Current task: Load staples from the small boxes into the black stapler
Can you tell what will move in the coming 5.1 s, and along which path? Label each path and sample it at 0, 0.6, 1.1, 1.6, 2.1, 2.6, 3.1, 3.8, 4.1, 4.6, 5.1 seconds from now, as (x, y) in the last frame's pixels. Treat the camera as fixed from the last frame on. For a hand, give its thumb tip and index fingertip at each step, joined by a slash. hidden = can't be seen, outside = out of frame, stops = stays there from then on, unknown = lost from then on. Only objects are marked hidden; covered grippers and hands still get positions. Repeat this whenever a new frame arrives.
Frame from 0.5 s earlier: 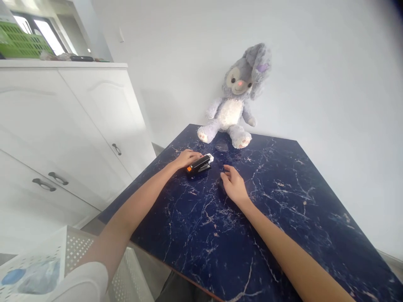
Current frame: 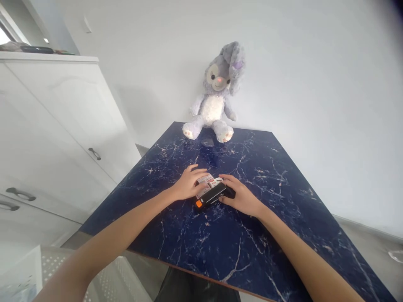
black stapler with orange button: (211, 195) (220, 187) stops
red and white staple box: hidden (192, 184) (193, 186) (193, 183) (193, 182) (191, 182) (198, 172) (215, 189) (209, 184) (210, 185) (210, 181)
silver strip of staples: hidden hidden hidden hidden hidden hidden hidden hidden hidden (229, 194) (238, 188)
left hand: (206, 184)/(211, 175) (201, 189)/(208, 180) (204, 195)/(205, 193) (203, 190)/(205, 191) (203, 190)/(207, 177) (195, 188)/(195, 179) (197, 172)/(191, 167) (208, 186)/(199, 193) (204, 181)/(194, 189) (206, 183)/(192, 192) (204, 180)/(194, 186)
right hand: (220, 198)/(216, 186) (229, 196)/(235, 196) (231, 195)/(235, 196) (227, 198)/(234, 200) (236, 198)/(232, 193) (246, 196)/(242, 191) (253, 186)/(246, 180) (227, 203)/(228, 187) (230, 200)/(226, 189) (233, 197)/(232, 196) (238, 189)/(240, 190)

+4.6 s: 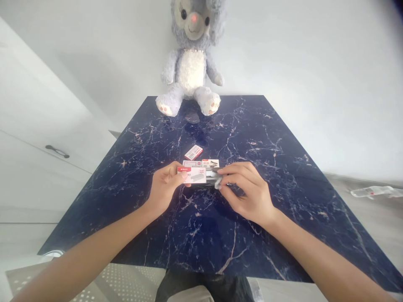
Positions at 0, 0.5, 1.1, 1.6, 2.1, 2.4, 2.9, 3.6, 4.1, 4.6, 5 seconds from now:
black stapler with orange button: (203, 185) (203, 185) (203, 185) (203, 185) (203, 185) (203, 185) (214, 178) stops
red and white staple box: (193, 174) (192, 170) (198, 176) (194, 181) (179, 167) (177, 170) (178, 174) (178, 174) (178, 174) hidden hidden
silver strip of staples: (218, 182) (229, 173) (229, 182) (211, 199) (247, 154) (247, 162) (235, 177) (233, 177) (233, 177) (233, 177) (234, 172)
left hand: (187, 173)/(172, 186) (185, 169)/(174, 178) (196, 181)/(192, 173) (201, 187)/(200, 172) (184, 165)/(186, 162) (185, 167)/(188, 166) (188, 170)/(191, 167) (188, 172)/(191, 163) (188, 172)/(190, 161) (196, 188)/(201, 169) (200, 188)/(204, 170)
right hand: (223, 184)/(221, 186) (229, 174)/(232, 174) (224, 186)/(227, 185) (214, 202)/(215, 203) (243, 156)/(251, 153) (243, 164)/(254, 168) (234, 179)/(232, 175) (234, 179)/(230, 177) (233, 179)/(229, 177) (245, 184)/(240, 184) (247, 184)/(248, 184)

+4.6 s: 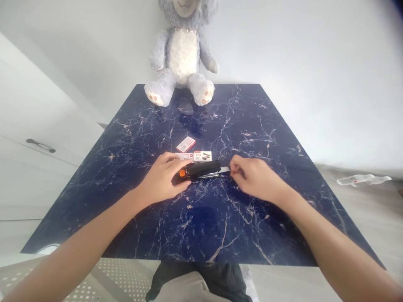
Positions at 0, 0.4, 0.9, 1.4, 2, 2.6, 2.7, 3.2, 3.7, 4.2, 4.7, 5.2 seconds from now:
black stapler with orange button: (200, 171) (203, 169) (203, 169) (202, 169) (203, 167) (215, 173) (215, 174) (215, 173) (215, 174) (211, 180) stops
red and white staple box: hidden hidden hidden hidden hidden (173, 169) (170, 165) (186, 173) (196, 177) (197, 184) stops
left hand: (187, 180)/(192, 161) (191, 181)/(195, 162) (191, 181)/(194, 162) (191, 180)/(194, 162) (198, 184)/(199, 164) (174, 174)/(180, 159) (175, 170)/(179, 158) (191, 183)/(196, 165) (193, 191)/(201, 164) (196, 198)/(205, 168) (199, 201)/(206, 171) (186, 155)/(196, 139)
right hand: (237, 176)/(232, 176) (238, 175)/(239, 176) (228, 174)/(231, 175) (224, 177)/(229, 178) (223, 174)/(222, 173) (224, 172)/(226, 173) (224, 172)/(225, 173) (224, 172)/(225, 174) (222, 178)/(217, 171) (219, 184)/(212, 178) stops

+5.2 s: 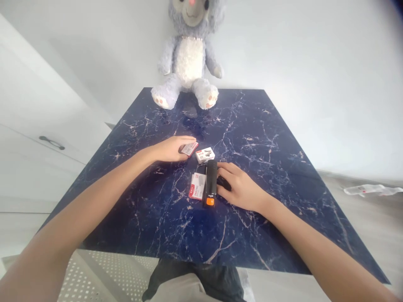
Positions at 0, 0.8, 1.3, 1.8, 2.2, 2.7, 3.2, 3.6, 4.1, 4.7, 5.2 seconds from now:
black stapler with orange button: (211, 183) (211, 182) (211, 183) (211, 183) (212, 183) (212, 184) (212, 181) (229, 161) (284, 132) stops
red and white staple box: (189, 148) (198, 184) (198, 185) (198, 185) (198, 185) (198, 185) (199, 184) (218, 163) (275, 134) stops
small white box with black picture: (205, 155) (205, 155) (206, 154) (199, 164) (200, 165) (200, 164) (200, 163) (217, 148) (270, 123) (266, 124) (266, 124)
left hand: (188, 157)/(198, 141) (197, 201)/(206, 168) (197, 158)/(207, 153) (197, 162)/(207, 151) (187, 190)/(194, 153) (190, 188)/(197, 155) (190, 202)/(196, 155) (212, 182)/(212, 141) (268, 150)/(264, 120) (226, 186)/(237, 168) (226, 186)/(240, 165)
right hand: (218, 185)/(215, 180) (219, 185)/(215, 181) (219, 185)/(215, 181) (218, 186)/(214, 181) (221, 192)/(214, 182) (220, 192)/(214, 181) (216, 208)/(211, 175) (231, 181)/(226, 165) (277, 147)/(286, 131) (205, 183)/(195, 167) (205, 181)/(196, 165)

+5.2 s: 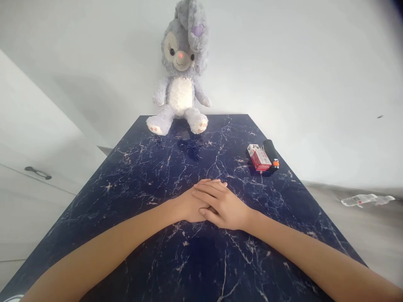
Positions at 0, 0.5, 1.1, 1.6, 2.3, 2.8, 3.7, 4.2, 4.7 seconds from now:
black stapler with orange button: (271, 155) (271, 155) (271, 155) (271, 155) (271, 155) (271, 151) (259, 151) (174, 159) (150, 161)
red and white staple box: (263, 167) (263, 167) (263, 167) (263, 167) (263, 167) (263, 167) (249, 165) (162, 173) hidden
red and white staple box: (262, 159) (262, 159) (262, 159) (262, 159) (262, 159) (262, 159) (249, 157) (162, 165) (140, 161)
small white box with black picture: (254, 148) (254, 148) (254, 148) (254, 148) (254, 148) (254, 148) (246, 148) (164, 154) (143, 151)
left hand: (224, 215)/(235, 191) (223, 213)/(236, 193) (222, 219)/(237, 202) (222, 216)/(237, 196) (218, 207)/(223, 202) (174, 194)/(167, 202) (173, 192)/(177, 191) (149, 169)/(152, 161) (144, 170)/(139, 155)
right hand: (202, 211)/(191, 194) (202, 211)/(191, 194) (204, 216)/(192, 195) (204, 213)/(193, 194) (206, 211)/(194, 195) (272, 157)/(286, 147) (257, 158)/(260, 160) (165, 167)/(177, 166) (156, 161)/(152, 149)

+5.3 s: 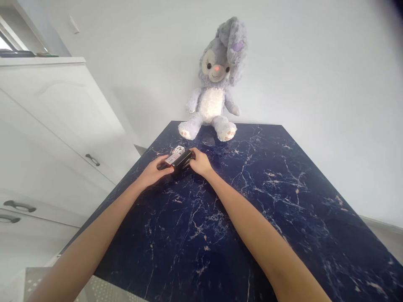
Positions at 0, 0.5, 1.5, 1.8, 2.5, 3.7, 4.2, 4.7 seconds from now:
black stapler with orange button: (182, 161) (181, 160) (177, 163) (178, 164) (169, 168) stops
red and white staple box: (172, 159) (172, 158) (159, 157) (162, 160) (154, 154) (165, 157) stops
left hand: (173, 168)/(169, 155) (174, 169)/(172, 157) (156, 159)/(157, 156) (157, 159)/(155, 155) (149, 153)/(146, 152) (165, 160)/(162, 160) stops
right hand: (193, 161)/(186, 153) (194, 159)/(190, 152) (199, 154)/(196, 149) (200, 150)/(201, 149) (196, 146)/(197, 146) (183, 153)/(182, 152) (183, 153)/(181, 152) (180, 155)/(181, 155)

